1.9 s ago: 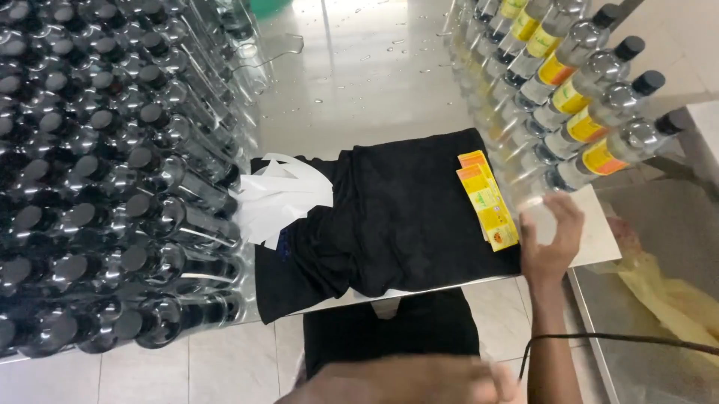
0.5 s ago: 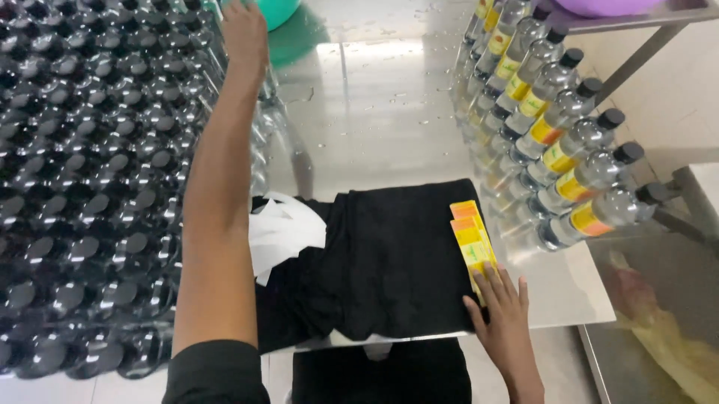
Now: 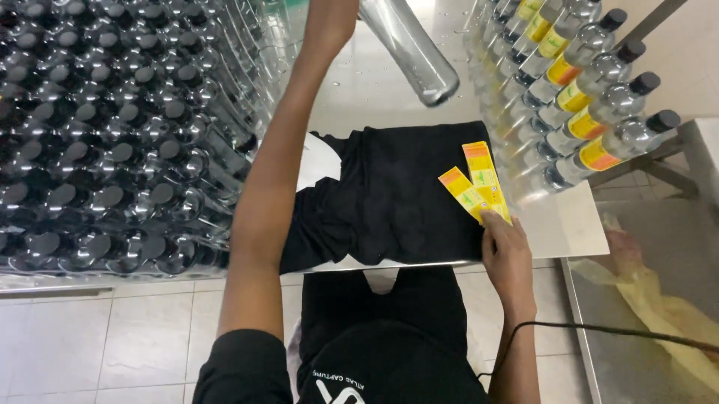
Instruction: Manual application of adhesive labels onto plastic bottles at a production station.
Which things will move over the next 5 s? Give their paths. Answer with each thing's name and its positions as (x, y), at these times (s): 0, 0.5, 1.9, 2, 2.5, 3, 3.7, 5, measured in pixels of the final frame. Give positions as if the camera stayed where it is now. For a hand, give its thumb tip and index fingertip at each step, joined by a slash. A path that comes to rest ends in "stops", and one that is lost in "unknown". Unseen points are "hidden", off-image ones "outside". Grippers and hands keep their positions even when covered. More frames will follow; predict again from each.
yellow adhesive label: (467, 198) (482, 193) (431, 236) (441, 243) (387, 236) (425, 241) (420, 246) (390, 238)
white label backing strip: hidden (481, 191) (435, 242) (440, 246) (383, 255) (428, 263) (403, 261) (316, 155)
right hand: (488, 230)/(481, 213) (499, 212)/(506, 204) (429, 233)/(432, 223) (444, 232)/(444, 228) (444, 272)/(435, 270) (463, 246)/(465, 243) (411, 264)/(411, 257) (425, 263)/(430, 236)

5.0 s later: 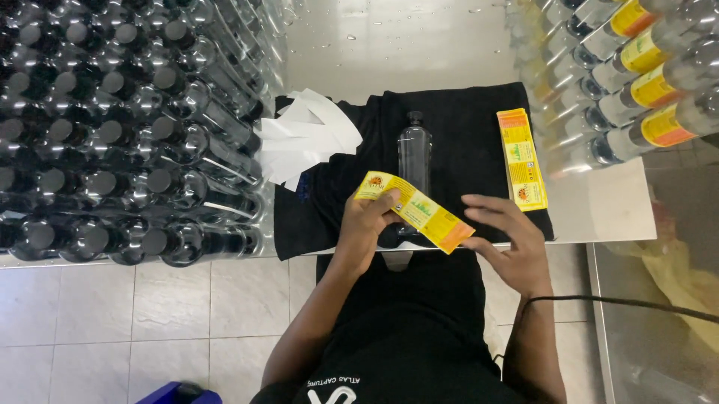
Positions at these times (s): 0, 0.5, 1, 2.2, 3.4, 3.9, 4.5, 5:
clear plastic bottle with black cap: (415, 166) (415, 166) (415, 166) (415, 166) (414, 160) (438, 146) (451, 179) (403, 214)
yellow adhesive label: (416, 210) (419, 213) (426, 172) (423, 162) (418, 162) (437, 161) (447, 206) (406, 218)
left hand: (397, 197)/(396, 183) (393, 210)/(386, 202) (403, 166)/(392, 157) (401, 157)/(391, 141) (403, 154)/(396, 141) (416, 149)/(407, 126) (407, 223)/(412, 177) (353, 201)/(390, 166)
right hand: (459, 243)/(467, 214) (468, 247)/(455, 220) (455, 164)/(457, 171) (448, 151)/(448, 153) (441, 155)/(446, 160) (456, 201)/(455, 155) (428, 219)/(469, 187) (422, 233)/(456, 203)

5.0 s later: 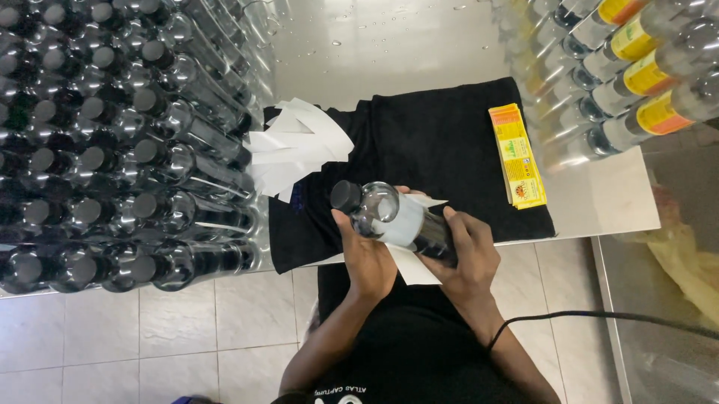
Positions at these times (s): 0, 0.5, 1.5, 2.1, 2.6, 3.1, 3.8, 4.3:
clear plastic bottle with black cap: (395, 222) (388, 232) (378, 246) (397, 192) (411, 197) (413, 192) (402, 182) (402, 178)
yellow adhesive label: (400, 226) (393, 234) (383, 247) (397, 193) (409, 193) (408, 189) (401, 180) (401, 176)
left hand: (344, 212)/(380, 173) (362, 210)/(367, 186) (344, 243)/(406, 229) (349, 208)/(398, 169) (361, 190)/(407, 161) (386, 184)/(404, 151) (381, 172)/(408, 155) (382, 175)/(398, 148)
right hand: (418, 239)/(450, 208) (407, 245)/(435, 215) (393, 265)/(421, 225) (402, 245)/(439, 202) (449, 221)/(406, 230) (445, 212)/(403, 233) (419, 211)/(411, 211) (418, 213)/(410, 214)

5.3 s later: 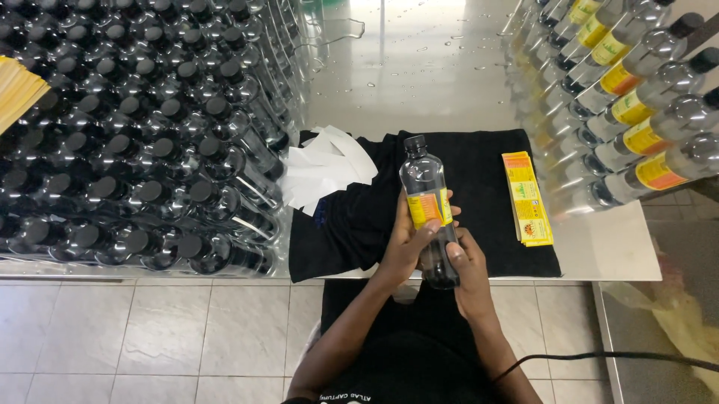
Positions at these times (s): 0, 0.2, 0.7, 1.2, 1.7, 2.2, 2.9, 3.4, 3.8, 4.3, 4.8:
clear plastic bottle with black cap: (429, 211) (427, 210) (422, 212) (426, 215) (475, 230) (659, 234) (683, 209) (673, 204) stops
yellow adhesive label: (429, 209) (427, 209) (423, 213) (428, 213) (473, 239) (654, 237) (672, 210) (667, 204) stops
left hand: (435, 221)/(417, 175) (420, 208)/(415, 174) (414, 199)/(420, 183) (440, 225)/(420, 181) (467, 246)/(469, 181) (426, 252)/(444, 195) (424, 215)/(436, 182) outside outside unknown
right hand: (447, 242)/(434, 244) (445, 246)/(436, 243) (429, 250)/(434, 239) (442, 244)/(437, 239) (454, 270)/(467, 237) (618, 240)/(666, 242) (627, 216)/(696, 222) (506, 220)/(519, 210) (506, 223)/(519, 202) stops

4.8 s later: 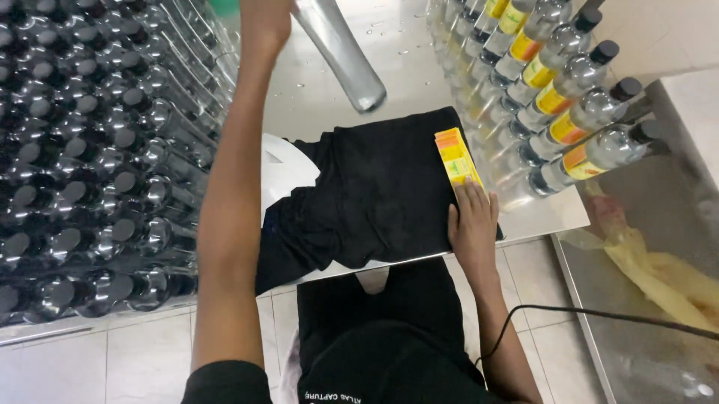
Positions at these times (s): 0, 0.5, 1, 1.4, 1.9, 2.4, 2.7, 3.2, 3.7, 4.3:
clear plastic bottle with black cap: (342, 54) (384, 199) (386, 200) (375, 194) stops
yellow adhesive label: (457, 162) (451, 174) (453, 176) (430, 197) (403, 227) (396, 232) (407, 230) (385, 227) (398, 223) (403, 220)
white label backing strip: hidden hidden hidden (429, 196) (405, 226) (402, 233) (402, 231) (389, 249) (407, 232) (385, 237)
left hand: outside (386, 142)/(384, 141) (384, 137)/(382, 133) (363, 186)/(382, 183) (375, 217)/(375, 211) (382, 235)/(384, 221) (355, 224)/(360, 208) (363, 223)/(357, 204) (365, 265)/(373, 241) (356, 233)/(370, 222)
right hand: (452, 210)/(456, 189) (461, 202)/(460, 194) (470, 195)/(469, 193) (449, 213)/(460, 204) (402, 234)/(407, 219) (391, 239)/(393, 226) (418, 232)/(422, 232) (414, 238)/(415, 222) (431, 228)/(436, 219) (393, 245)/(394, 235)

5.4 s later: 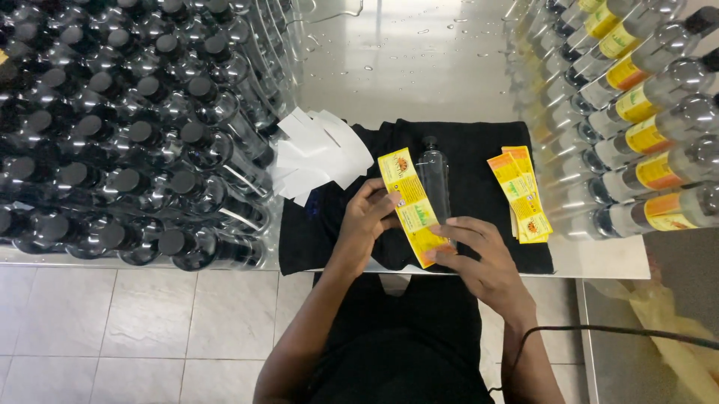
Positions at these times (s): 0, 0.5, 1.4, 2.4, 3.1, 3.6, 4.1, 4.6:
clear plastic bottle with black cap: (434, 189) (434, 189) (434, 189) (434, 189) (435, 187) (426, 179) (463, 193) (462, 195)
yellow adhesive label: (413, 206) (421, 215) (442, 189) (441, 183) (441, 183) (428, 188) (460, 205) (456, 229)
left hand: (395, 197)/(397, 182) (399, 204)/(393, 192) (422, 184)/(414, 176) (421, 179)/(412, 170) (424, 182)/(416, 174) (410, 179)/(398, 166) (434, 206)/(412, 174) (430, 247)/(428, 202)
right hand: (447, 255)/(430, 254) (491, 268)/(477, 229) (476, 180)/(474, 187) (474, 172)/(472, 176) (453, 181)/(473, 179) (456, 205)/(474, 185) (437, 246)/(455, 205) (440, 230)/(485, 217)

